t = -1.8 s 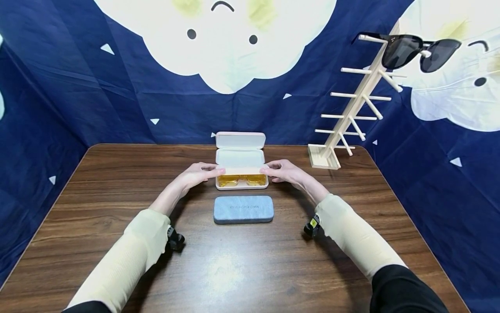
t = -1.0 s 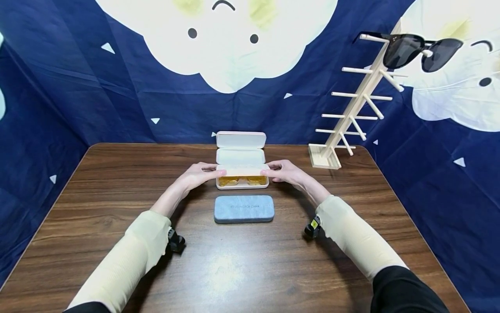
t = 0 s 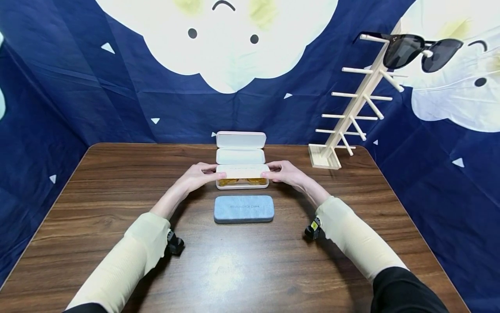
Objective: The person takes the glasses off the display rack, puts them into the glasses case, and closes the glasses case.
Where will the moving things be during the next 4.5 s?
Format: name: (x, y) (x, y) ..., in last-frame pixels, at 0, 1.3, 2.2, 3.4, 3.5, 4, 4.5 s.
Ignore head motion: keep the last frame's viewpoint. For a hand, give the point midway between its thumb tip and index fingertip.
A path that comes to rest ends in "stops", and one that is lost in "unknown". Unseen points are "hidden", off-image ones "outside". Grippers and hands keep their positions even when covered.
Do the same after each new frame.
left hand: (214, 169) (214, 172) (214, 180) stops
right hand: (255, 172) (255, 175) (255, 182) (255, 185) (255, 185) (256, 184) (261, 179)

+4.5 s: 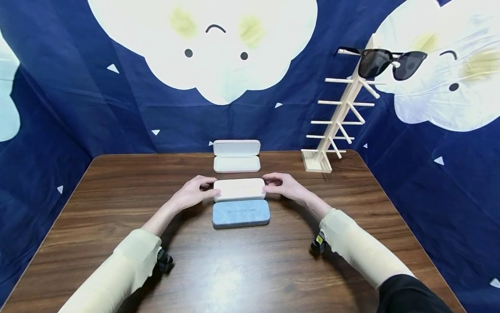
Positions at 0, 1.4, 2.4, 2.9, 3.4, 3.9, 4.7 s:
left hand: (211, 185) (241, 171) (265, 156) (275, 134) (292, 115) (311, 93) (336, 53)
right hand: (256, 184) (312, 183) (362, 159) (382, 135) (404, 107) (419, 81) (421, 55)

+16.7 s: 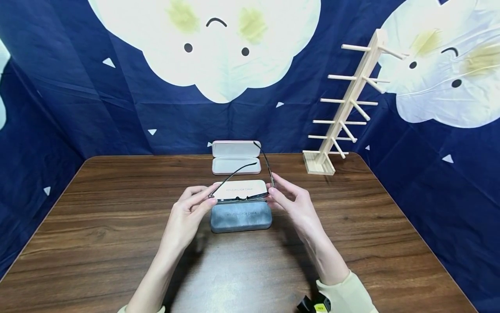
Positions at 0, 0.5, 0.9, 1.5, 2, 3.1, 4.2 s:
right hand: (264, 182) (264, 183) (264, 184) (263, 185) (261, 186) (260, 191) (259, 194)

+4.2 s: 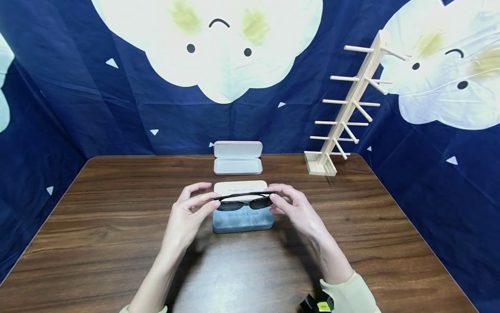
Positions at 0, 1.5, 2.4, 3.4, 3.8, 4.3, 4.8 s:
black sunglasses: (245, 203) (242, 192) (239, 168) (238, 161) (238, 162) stops
left hand: (211, 198) (212, 186) (208, 163) (207, 154) (208, 155) (210, 156) (210, 159)
right hand: (261, 195) (261, 182) (254, 159) (252, 155) (252, 156) stops

